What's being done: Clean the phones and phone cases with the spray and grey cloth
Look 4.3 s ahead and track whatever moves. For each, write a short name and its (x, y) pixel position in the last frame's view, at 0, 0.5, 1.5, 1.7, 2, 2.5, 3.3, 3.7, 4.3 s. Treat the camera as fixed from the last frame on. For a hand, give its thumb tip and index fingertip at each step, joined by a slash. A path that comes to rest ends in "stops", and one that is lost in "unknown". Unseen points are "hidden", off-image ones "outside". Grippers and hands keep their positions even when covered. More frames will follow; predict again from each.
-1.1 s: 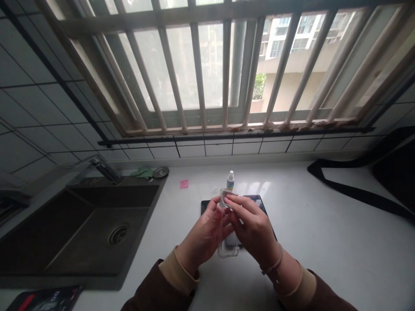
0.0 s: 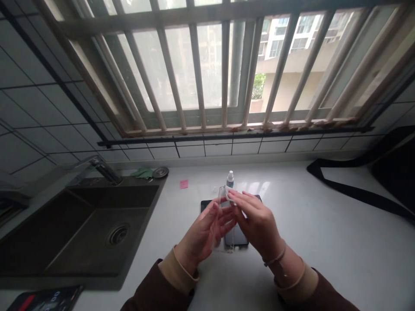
clear phone case: (225, 219) (206, 205) (220, 237) (212, 225) (209, 218) (211, 215) (198, 211) (207, 234) (206, 215)
grey cloth: (230, 196) (216, 221) (236, 199) (235, 197) (232, 195) (221, 212) (211, 229) (247, 193) (237, 202)
left hand: (216, 201)/(226, 197) (197, 192)/(203, 187) (218, 206)/(236, 212) (210, 199)/(226, 203) (207, 196)/(217, 195) (207, 200)/(211, 198) (192, 195)/(195, 193) (211, 203)/(217, 209) (198, 196)/(205, 195)
right hand: (237, 205)/(229, 196) (222, 228)/(213, 227) (248, 196)/(236, 196) unknown

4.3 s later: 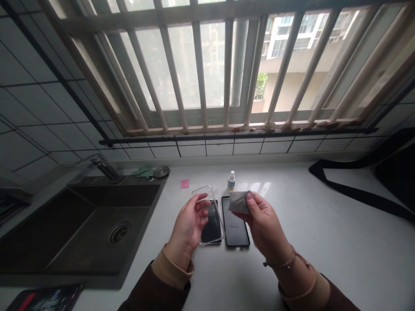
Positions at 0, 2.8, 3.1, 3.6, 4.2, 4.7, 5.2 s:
clear phone case: (207, 215) (214, 210) (221, 215) (223, 220) (216, 216) (209, 209) (227, 226)
grey cloth: (239, 202) (242, 203) (240, 203) (219, 205) (240, 206) (211, 229) (244, 191)
left hand: (200, 196)/(206, 195) (214, 200)/(212, 200) (211, 196)/(221, 192) (214, 200)/(227, 192) (210, 197)/(219, 189) (201, 195)/(210, 187) (214, 200)/(232, 196)
right hand: (247, 195)/(238, 196) (251, 196)/(240, 197) (248, 193)/(238, 195) (231, 217)/(217, 207) (250, 205)/(239, 201) (223, 234)/(210, 232) (249, 200)/(241, 190)

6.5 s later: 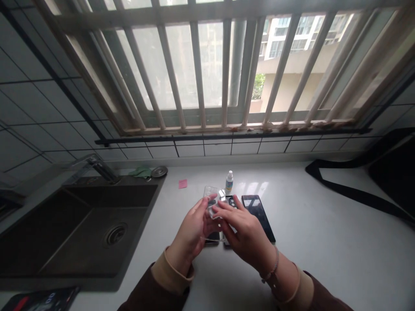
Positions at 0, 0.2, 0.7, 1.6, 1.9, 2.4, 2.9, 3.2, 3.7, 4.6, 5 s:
clear phone case: (213, 213) (203, 204) (212, 210) (178, 221) (179, 223) (177, 222) stops
grey cloth: (214, 211) (207, 234) (224, 223) (226, 213) (227, 212) (230, 207) (231, 206) (229, 209) (243, 196) (218, 224) (230, 196)
pink phone with black screen: (212, 238) (212, 238) (212, 238) (212, 238) (212, 238) (212, 238) (210, 216) (208, 216) (219, 218) (217, 208) (230, 228)
left hand: (210, 200)/(217, 196) (194, 192)/(201, 188) (209, 196)/(211, 191) (178, 209)/(177, 209) (177, 212)/(171, 211) (197, 202)/(185, 194) (214, 221)/(207, 207) (213, 218)/(200, 202) (216, 204)/(232, 208) (211, 201)/(226, 197) (225, 206)/(240, 203)
right hand: (225, 222)/(213, 215) (218, 240)/(206, 237) (228, 210)/(216, 206) (232, 205)/(224, 210) (233, 203)/(226, 209) (236, 200)/(229, 204) (237, 200)/(231, 205) (233, 201)/(227, 205) (253, 190)/(243, 194) (228, 223)/(217, 219) (237, 203)/(227, 194)

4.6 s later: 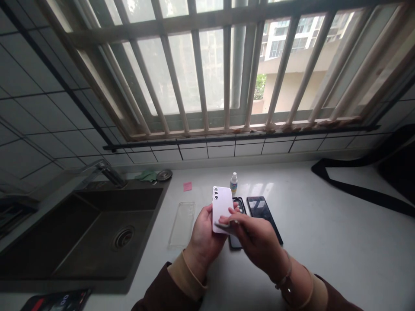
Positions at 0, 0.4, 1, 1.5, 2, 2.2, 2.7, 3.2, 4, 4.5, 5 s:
grey cloth: (224, 226) (235, 198) (241, 204) (220, 215) (251, 199) (248, 197) (244, 198) (219, 229) (239, 201) (223, 218) (245, 200)
pink phone with black screen: (223, 210) (236, 229) (205, 214) (205, 214) (208, 219) (232, 242) (224, 226) (201, 207) (225, 231) (209, 226) (219, 231)
left hand: (216, 203)/(230, 199) (231, 207)/(245, 205) (210, 199)/(224, 198) (206, 200)/(218, 198) (210, 200)/(226, 204) (228, 212)/(243, 223) (222, 208)/(233, 211) (196, 198)/(209, 192) (237, 220)/(242, 213) (212, 201)/(231, 215) (229, 210)/(232, 214)
right hand: (234, 225)/(223, 221) (242, 205)/(232, 196) (251, 202)/(243, 196) (229, 223)/(217, 216) (262, 196)/(254, 193) (258, 190)/(250, 190) (251, 199)/(242, 195) (230, 230)/(220, 231) (246, 204)/(238, 198) (236, 221)/(223, 215) (250, 199)/(243, 195)

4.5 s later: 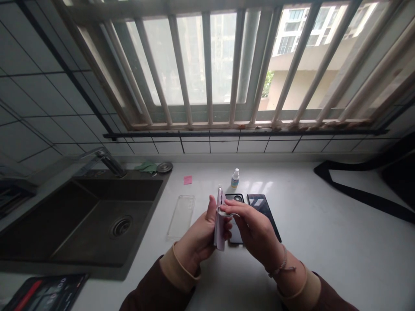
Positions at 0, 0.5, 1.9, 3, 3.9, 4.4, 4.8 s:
grey cloth: (225, 213) (248, 196) (225, 228) (247, 196) (232, 197) (221, 203) (213, 221)
pink phone with black screen: (220, 219) (228, 225) (206, 208) (231, 230) (231, 230) (224, 224) (217, 210)
left hand: (214, 195)/(231, 210) (231, 206)/(233, 210) (201, 188)/(206, 197) (229, 206)/(247, 219) (229, 205)/(246, 212) (216, 199)/(232, 203) (206, 195)/(225, 198)
right hand: (238, 217)/(225, 210) (253, 195)/(245, 191) (237, 222)/(226, 223) (253, 196)/(251, 192) (241, 205)/(231, 196) (228, 220)/(216, 213) (219, 239)/(207, 236)

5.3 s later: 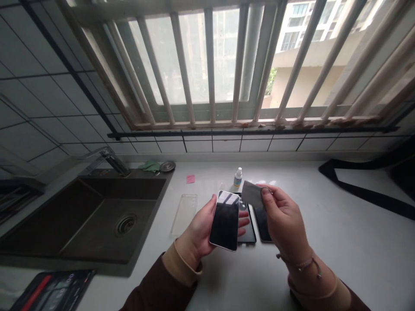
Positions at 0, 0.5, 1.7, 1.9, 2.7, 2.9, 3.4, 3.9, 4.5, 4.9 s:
grey cloth: (252, 194) (226, 205) (219, 222) (225, 258) (242, 272) (237, 252) (238, 248) (234, 273) (234, 241) (241, 229)
pink phone with black screen: (225, 221) (228, 235) (222, 216) (216, 210) (205, 203) (189, 201) (203, 210) (215, 214) stops
left hand: (217, 195)/(241, 206) (219, 197)/(245, 206) (216, 197)/(235, 203) (209, 193)/(227, 196) (196, 187)/(213, 188) (185, 184)/(198, 187) (210, 199)/(206, 198) (228, 213)/(213, 198) (220, 216)/(206, 194) (219, 215)/(201, 194)
right hand: (261, 193)/(253, 190) (236, 213)/(225, 212) (232, 229)/(220, 231) (233, 243)/(229, 255) (233, 241)/(228, 251) (234, 231)/(231, 241) (236, 227)/(233, 235) (228, 250)/(225, 260) (233, 225)/(234, 236) (245, 214)/(245, 221)

